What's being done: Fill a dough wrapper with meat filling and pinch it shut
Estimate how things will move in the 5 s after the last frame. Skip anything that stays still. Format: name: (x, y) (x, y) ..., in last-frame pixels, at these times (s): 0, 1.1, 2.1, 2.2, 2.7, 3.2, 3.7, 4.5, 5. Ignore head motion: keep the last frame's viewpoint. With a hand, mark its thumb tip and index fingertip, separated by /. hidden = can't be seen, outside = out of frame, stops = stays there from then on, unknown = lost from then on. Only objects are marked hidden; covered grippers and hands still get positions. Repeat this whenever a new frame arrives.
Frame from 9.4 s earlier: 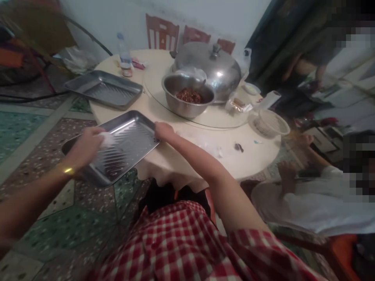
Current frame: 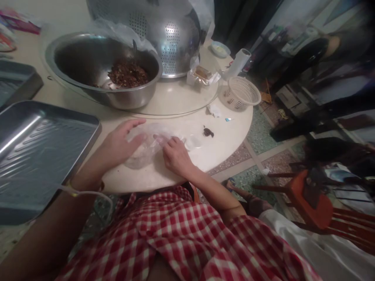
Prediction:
thin clear plastic bag: (149, 143) (144, 152) (136, 155) (136, 155) (138, 159) (137, 163) (137, 167) (128, 156) (142, 162)
stack of round dough wrappers: (139, 150) (139, 150) (136, 150) (136, 151) (136, 156) (140, 164) (143, 161) (151, 146) (156, 150)
left hand: (146, 132)/(143, 120) (122, 136)/(124, 141) unknown
right hand: (163, 148)/(152, 141) (156, 187)/(159, 184) (132, 156)/(144, 141) (133, 158)/(144, 140) (134, 166)/(143, 139) (137, 173)/(141, 146) (141, 166)/(147, 139) (156, 142)/(158, 130) (166, 173)/(165, 172)

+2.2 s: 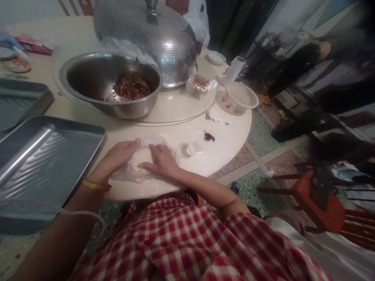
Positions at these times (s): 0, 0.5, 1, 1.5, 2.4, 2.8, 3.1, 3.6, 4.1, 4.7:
thin clear plastic bag: (141, 162) (142, 167) (142, 171) (141, 174) (133, 165) (147, 169) (152, 169) (152, 174) stops
stack of round dough wrappers: (141, 158) (141, 164) (145, 171) (147, 168) (154, 153) (161, 158) stops
left hand: (142, 142)/(139, 152) (140, 145)/(141, 149) (147, 149)/(150, 147) (139, 150)/(142, 151) (136, 169)/(147, 165) (124, 186)/(128, 188) (146, 153)/(148, 146) (149, 145)/(151, 138) (156, 144)/(158, 140) (158, 144)/(158, 142)
right hand: (137, 166)/(148, 147) (138, 173)/(147, 147) (142, 181)/(145, 154) (146, 173)/(150, 146) (159, 149)/(160, 138) (170, 180)/(169, 178) (171, 164)/(168, 162) (169, 154)/(165, 149) stops

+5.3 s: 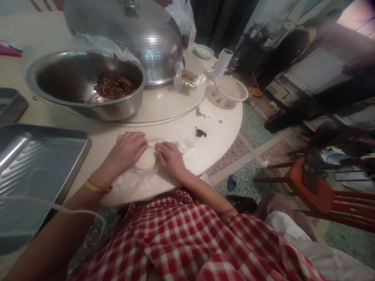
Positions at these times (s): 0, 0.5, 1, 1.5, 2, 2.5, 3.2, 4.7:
single round dough wrapper: (146, 155) (146, 152) (147, 150) (148, 150) (148, 151) (148, 150) (146, 152) (105, 156)
left hand: (146, 145)/(145, 147) (137, 155)/(135, 154) (147, 155)/(142, 166) (147, 155)/(144, 164) (147, 156)/(144, 163) (147, 153)/(143, 164) (139, 161)/(136, 168) (61, 148)/(107, 133)
right hand: (156, 152)/(153, 146) (150, 156)/(148, 156) (149, 158)/(146, 156) (150, 156)/(147, 155) (148, 155)/(147, 157) (151, 152)/(150, 157) (157, 144)/(156, 149) (159, 139)/(154, 139)

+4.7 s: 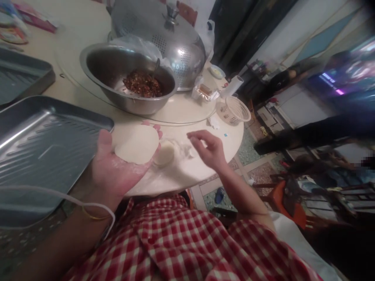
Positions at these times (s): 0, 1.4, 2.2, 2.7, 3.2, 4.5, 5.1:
single round dough wrapper: (137, 144) (129, 119) (124, 124) (140, 140) (138, 140) (148, 141) (149, 144)
long metal spoon: (156, 68) (153, 66) (158, 84) (168, 83) (163, 92) (169, 116) (175, 124)
steel bowl of meat filling: (130, 79) (130, 79) (130, 79) (141, 92) (140, 96) (146, 92) (146, 92)
left hand: (105, 128)/(142, 124) (107, 104)/(135, 100) (101, 119)/(122, 105) (129, 128)/(147, 125) (125, 126)/(147, 126) (131, 126)/(153, 124) (133, 130)/(155, 129)
right hand: (190, 138)/(184, 138) (151, 57)/(149, 64) (160, 76)/(157, 81) (172, 79)/(167, 83) (165, 79)/(163, 86) (190, 102)/(185, 111) (208, 119)/(198, 125)

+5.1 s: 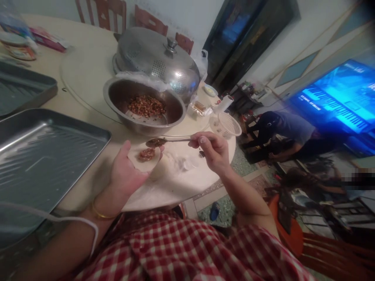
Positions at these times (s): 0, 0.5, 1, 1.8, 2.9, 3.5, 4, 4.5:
single round dough wrapper: (145, 157) (146, 158) (148, 160) (151, 157) hidden hidden (148, 148) (148, 150)
long metal spoon: (171, 140) (172, 141) (170, 144) (175, 136) (176, 105) (189, 105) (190, 110) (177, 140)
left hand: (130, 143)/(152, 142) (133, 145)/(152, 141) (136, 147)/(153, 145) (142, 144)/(158, 142) unknown
right hand: (200, 137)/(192, 141) (186, 140)/(180, 143) (185, 132)/(184, 135) (191, 129)/(190, 129) (181, 111)/(176, 105) (189, 110)/(187, 105) (200, 112)/(193, 112) (209, 145)/(199, 144)

